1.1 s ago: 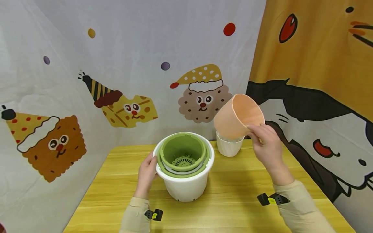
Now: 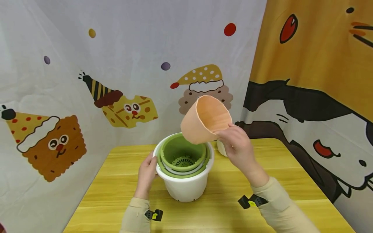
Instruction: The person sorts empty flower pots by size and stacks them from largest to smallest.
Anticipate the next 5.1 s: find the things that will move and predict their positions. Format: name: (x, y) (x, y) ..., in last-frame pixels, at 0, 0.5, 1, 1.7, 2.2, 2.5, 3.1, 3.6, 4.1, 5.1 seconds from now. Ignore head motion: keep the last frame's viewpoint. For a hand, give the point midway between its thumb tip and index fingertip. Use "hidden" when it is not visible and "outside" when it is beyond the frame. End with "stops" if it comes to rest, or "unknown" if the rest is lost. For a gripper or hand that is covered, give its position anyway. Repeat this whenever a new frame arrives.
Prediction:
peach plastic flower pot: (206, 120) (197, 126) (193, 131) (189, 138) (186, 144) (185, 146) (184, 148) stops
right hand: (218, 137) (210, 141) (205, 145) (200, 150) (196, 154) (194, 155) (191, 158) (191, 159) (191, 160) (187, 162)

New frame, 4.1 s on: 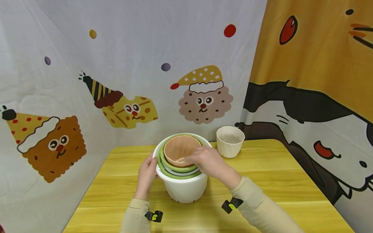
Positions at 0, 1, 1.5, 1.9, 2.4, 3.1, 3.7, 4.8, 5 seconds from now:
right hand: (191, 161) (187, 162) (189, 158) (194, 156) (200, 155) (213, 154) (222, 154) (227, 143) (227, 142)

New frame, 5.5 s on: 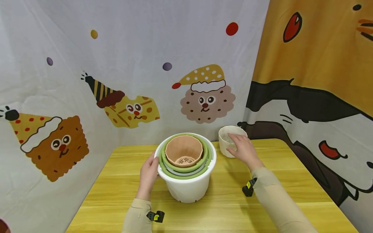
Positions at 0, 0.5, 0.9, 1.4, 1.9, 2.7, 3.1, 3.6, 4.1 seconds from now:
right hand: (229, 142) (229, 143) (230, 144) (232, 146) (234, 147) (239, 148) (241, 146) (245, 147) (246, 142)

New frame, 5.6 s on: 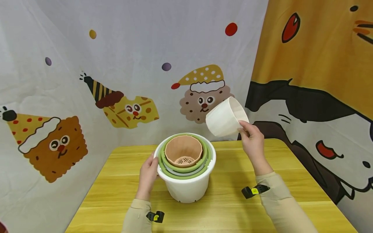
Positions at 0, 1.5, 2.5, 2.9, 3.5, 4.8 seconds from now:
small cream ribbed flower pot: (226, 118) (200, 120) (188, 137) (186, 140) (184, 143) (183, 146)
right hand: (240, 126) (215, 133) (204, 145) (200, 146) (197, 147) (196, 152)

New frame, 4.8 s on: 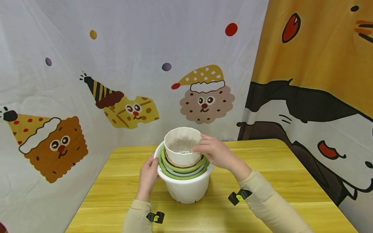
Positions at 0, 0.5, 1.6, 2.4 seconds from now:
right hand: (197, 152) (198, 152) (198, 152) (211, 146)

